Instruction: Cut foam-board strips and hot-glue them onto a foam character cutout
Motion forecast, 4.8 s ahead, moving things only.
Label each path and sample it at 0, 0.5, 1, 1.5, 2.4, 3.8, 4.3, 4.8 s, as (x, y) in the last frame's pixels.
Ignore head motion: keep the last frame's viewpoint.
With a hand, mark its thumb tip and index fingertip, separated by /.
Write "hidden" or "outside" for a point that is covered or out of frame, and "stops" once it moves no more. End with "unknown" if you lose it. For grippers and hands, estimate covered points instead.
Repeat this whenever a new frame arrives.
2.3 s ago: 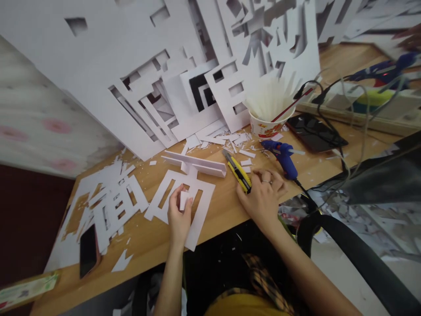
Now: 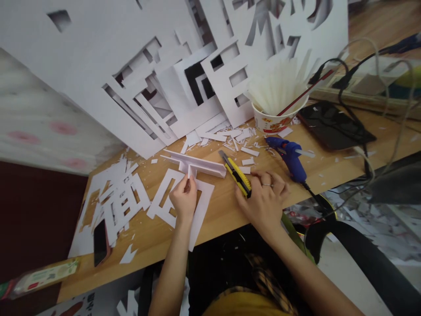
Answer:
small white foam-board piece: (189, 173) (189, 174) (191, 173) (196, 183) stops
yellow utility knife: (236, 175) (233, 165) (218, 166) (232, 192) (229, 224) (220, 217) stops
white foam character cutout with raised strips: (186, 190) (185, 190) (184, 195) (177, 201) (163, 214) stops
left hand: (191, 178)/(191, 175) (192, 180)/(195, 188) (193, 178)/(194, 187) (194, 188)/(196, 194) (192, 195)/(197, 195) stops
right hand: (239, 185)/(246, 181) (241, 180)/(240, 176) (226, 177)/(228, 176) (241, 213)/(240, 205) (231, 239)/(232, 221) (222, 231)/(225, 215) stops

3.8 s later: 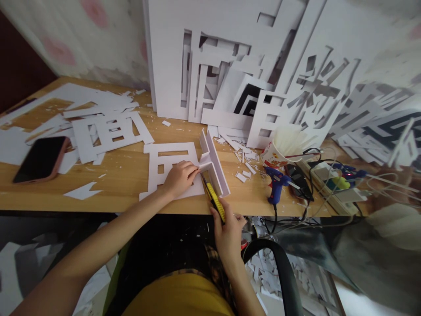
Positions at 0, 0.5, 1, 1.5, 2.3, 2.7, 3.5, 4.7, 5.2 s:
small white foam-board piece: (205, 167) (205, 167) (205, 166) (205, 166) (205, 166) (205, 166) (205, 167) (223, 88) (193, 59)
yellow utility knife: (214, 199) (214, 199) (215, 199) (215, 199) (215, 199) (215, 199) (217, 196) (267, 81) (254, 62)
left hand: (198, 169)/(199, 173) (198, 169)/(199, 174) (198, 170)/(199, 174) (198, 169)/(199, 173) (198, 169)/(199, 174) (199, 170)/(199, 174) (197, 169)/(199, 176) (218, 79)/(213, 92) (198, 51)/(210, 69)
right hand: (214, 209)/(216, 201) (214, 209)/(215, 201) (214, 209)/(216, 201) (214, 208)/(216, 202) (214, 209)/(216, 201) (214, 208)/(216, 201) (217, 208)/(217, 199) (244, 80)/(238, 96) (228, 67)/(223, 82)

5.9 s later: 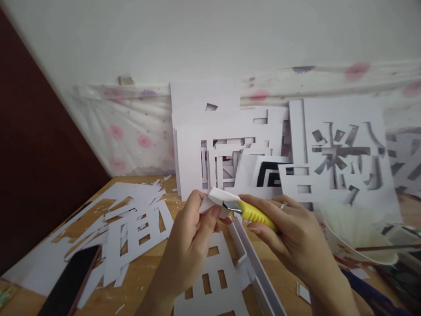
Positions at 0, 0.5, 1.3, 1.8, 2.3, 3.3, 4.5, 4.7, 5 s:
small white foam-board piece: (219, 201) (217, 202) (204, 196) (202, 195) (198, 196) (179, 195) (192, 201) (199, 202) (197, 200)
yellow utility knife: (251, 213) (249, 213) (231, 205) (232, 205) (230, 205) (225, 206) (243, 199) (240, 205) (237, 206)
left hand: (219, 203)/(224, 211) (216, 204)/(223, 211) (202, 199)/(204, 217) (200, 199)/(204, 212) (198, 198)/(200, 211) (180, 197)/(181, 208) (196, 202)/(190, 200) (202, 201)/(196, 201) (204, 199)/(203, 199)
right hand: (248, 224)/(242, 198) (245, 225)/(241, 197) (226, 213)/(229, 201) (226, 210)/(228, 204) (224, 210)/(228, 206) (220, 213)/(227, 210) (252, 209)/(240, 203) (251, 215)/(234, 205) (247, 213)/(235, 205)

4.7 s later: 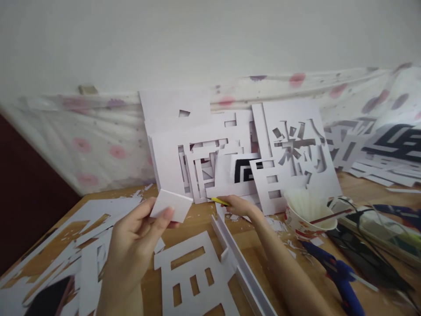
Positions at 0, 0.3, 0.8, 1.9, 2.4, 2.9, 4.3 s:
small white foam-board piece: (172, 206) (170, 204) (200, 210) (207, 213) (207, 211) (196, 207) (218, 262)
yellow utility knife: (220, 202) (218, 204) (228, 215) stops
left hand: (173, 205)/(171, 205) (174, 202)/(177, 203) (202, 206)/(203, 213) (209, 205)/(212, 221) (207, 209)/(207, 229) (198, 205)/(199, 223) (217, 268)/(221, 264)
right hand: (230, 209)/(215, 203) (228, 208)/(217, 203) (222, 183)/(218, 206) (209, 202)/(214, 226) (211, 203)/(230, 222) (218, 205)/(237, 227) outside

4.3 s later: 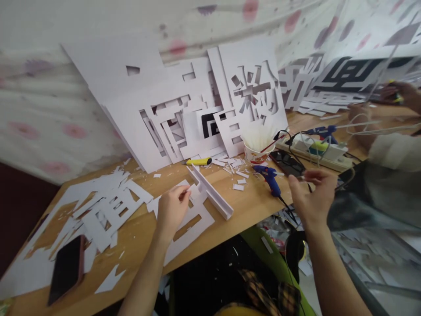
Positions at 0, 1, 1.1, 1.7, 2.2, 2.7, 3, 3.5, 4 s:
small white foam-board piece: (189, 189) (202, 197) (203, 197) (203, 198) (203, 197) (199, 192) (215, 198) (231, 210) (220, 215)
blue hot glue gun: (268, 176) (269, 177) (268, 176) (268, 175) (268, 173) (282, 165) (294, 170) (289, 171) (266, 206)
left hand: (188, 192)/(192, 190) (201, 197)/(205, 199) (201, 197)/(205, 199) (202, 198)/(206, 202) (202, 197)/(206, 206) (195, 193)/(196, 191) (203, 201)/(202, 198) (221, 214)/(217, 212) (215, 218)/(215, 218)
right hand: (290, 178)/(303, 172) (269, 193)/(282, 176) (267, 191)/(278, 175) (259, 178)/(260, 176) (260, 178)/(262, 177) (306, 155)/(275, 175) (315, 147)/(306, 174) (303, 151)/(304, 178) (277, 208)/(255, 212)

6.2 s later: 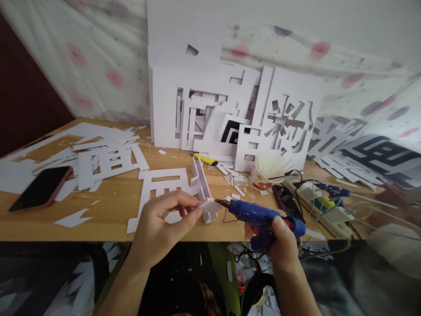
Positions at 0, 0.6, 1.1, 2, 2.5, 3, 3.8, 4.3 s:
small white foam-board piece: (210, 206) (204, 205) (203, 204) (200, 203) (201, 198) (206, 196) (203, 194) (199, 191)
left hand: (199, 209)/(199, 210) (192, 210)/(192, 210) (188, 209)/(189, 208) (186, 207)/(185, 207) (187, 199)/(183, 196) (194, 198)/(190, 194) (193, 196)/(187, 192) (189, 194)/(184, 191)
right hand: (273, 217)/(252, 227) (273, 217)/(250, 226) (273, 215)/(247, 219) (271, 209)/(254, 224) (277, 209)/(254, 230) unknown

